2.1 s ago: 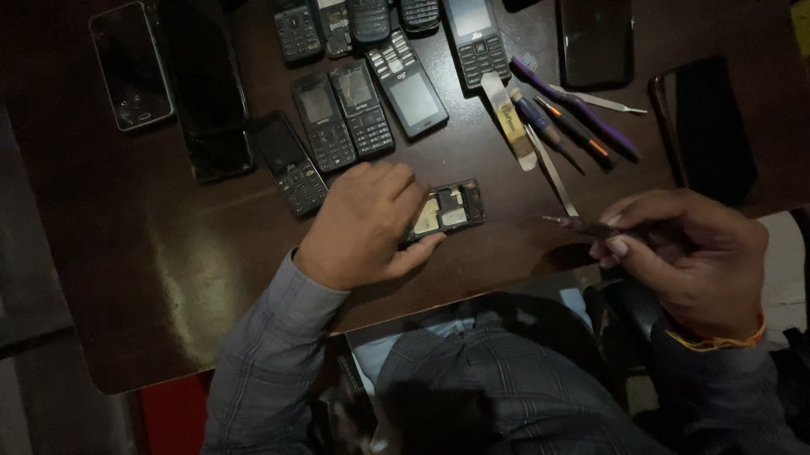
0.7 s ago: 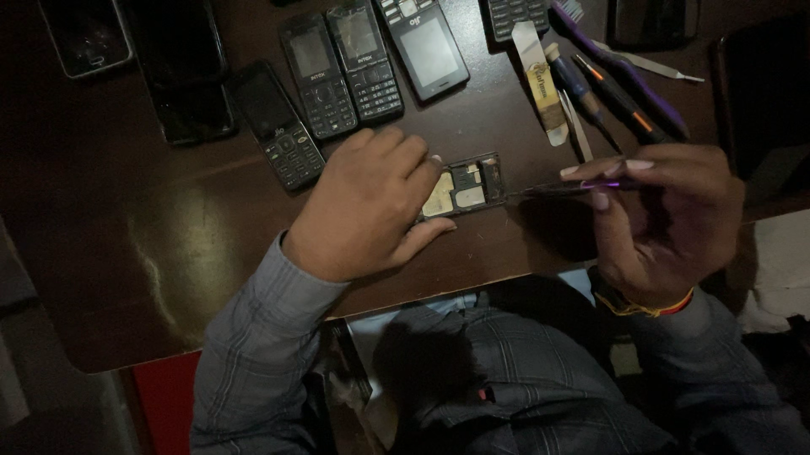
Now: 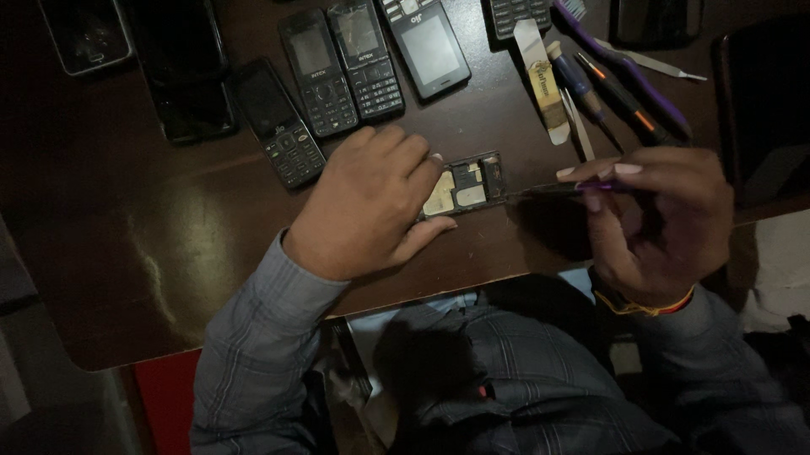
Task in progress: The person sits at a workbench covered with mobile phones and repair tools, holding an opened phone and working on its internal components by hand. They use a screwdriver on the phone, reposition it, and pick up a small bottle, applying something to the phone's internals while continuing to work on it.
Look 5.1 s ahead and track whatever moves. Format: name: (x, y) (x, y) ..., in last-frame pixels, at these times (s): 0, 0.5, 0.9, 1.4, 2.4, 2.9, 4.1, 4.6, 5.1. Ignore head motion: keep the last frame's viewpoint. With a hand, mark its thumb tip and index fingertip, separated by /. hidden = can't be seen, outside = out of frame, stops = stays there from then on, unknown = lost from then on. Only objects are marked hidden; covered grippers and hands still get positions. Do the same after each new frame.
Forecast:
purple and black precision screwdriver: (587, 186) (533, 197) (521, 194) (521, 201) (524, 202) (526, 198) (530, 193) (531, 199) (529, 204)
right hand: (602, 182)/(631, 161) (520, 213)/(530, 201) (511, 207)/(531, 191) (519, 205)/(534, 204) (518, 206)/(534, 199) (531, 212)/(562, 198) (519, 203)/(555, 177) (539, 208)/(560, 186) (529, 204)/(561, 198)

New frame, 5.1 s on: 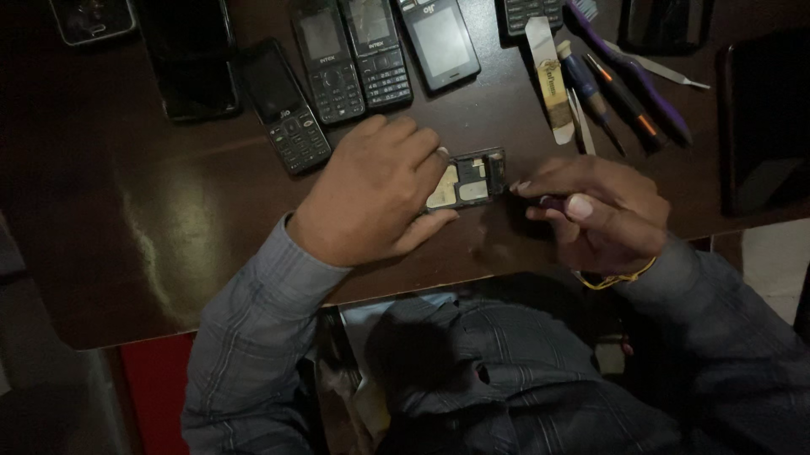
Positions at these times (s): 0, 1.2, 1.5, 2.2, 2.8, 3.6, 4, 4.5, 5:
purple and black precision screwdriver: (535, 200) (533, 200) (532, 195) (532, 196) (539, 189) (536, 191) (535, 187) (549, 178) (602, 129)
right hand: (534, 200)/(569, 194) (540, 196)/(566, 197) (539, 207)/(563, 185) (536, 202)/(573, 185) (551, 190)/(572, 165) (536, 201)/(560, 181) (544, 192)/(556, 161) (563, 181)/(587, 151) (588, 142)/(653, 78)

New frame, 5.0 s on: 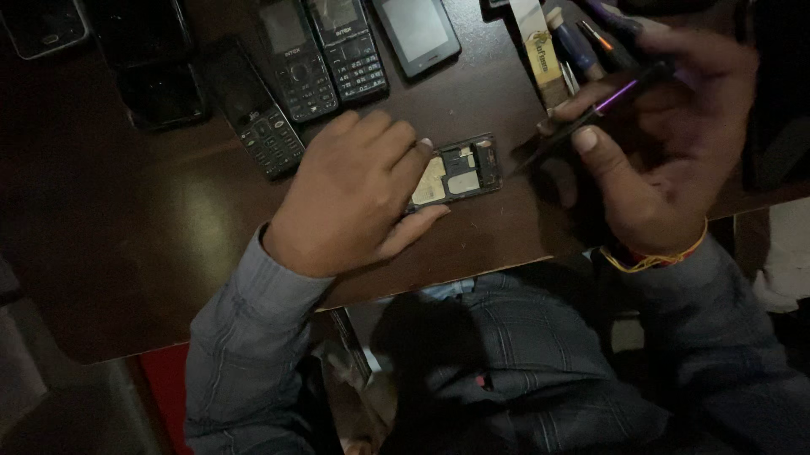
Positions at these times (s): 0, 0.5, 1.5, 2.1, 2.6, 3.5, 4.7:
purple and black precision screwdriver: (595, 111) (570, 132) (510, 195) (513, 196) (510, 199) (512, 205) (516, 203)
left hand: (439, 212)/(421, 151) (439, 209)/(419, 149) (433, 217)/(420, 156) (430, 221)/(412, 160) (432, 224)/(412, 163) (435, 225)/(411, 168) (430, 222)/(406, 174)
right hand: (582, 126)/(652, 48) (561, 144)/(614, 72) (498, 211)/(503, 206) (511, 200)/(524, 202) (505, 203)/(522, 207) (515, 201)/(544, 197) (532, 214)/(554, 206)

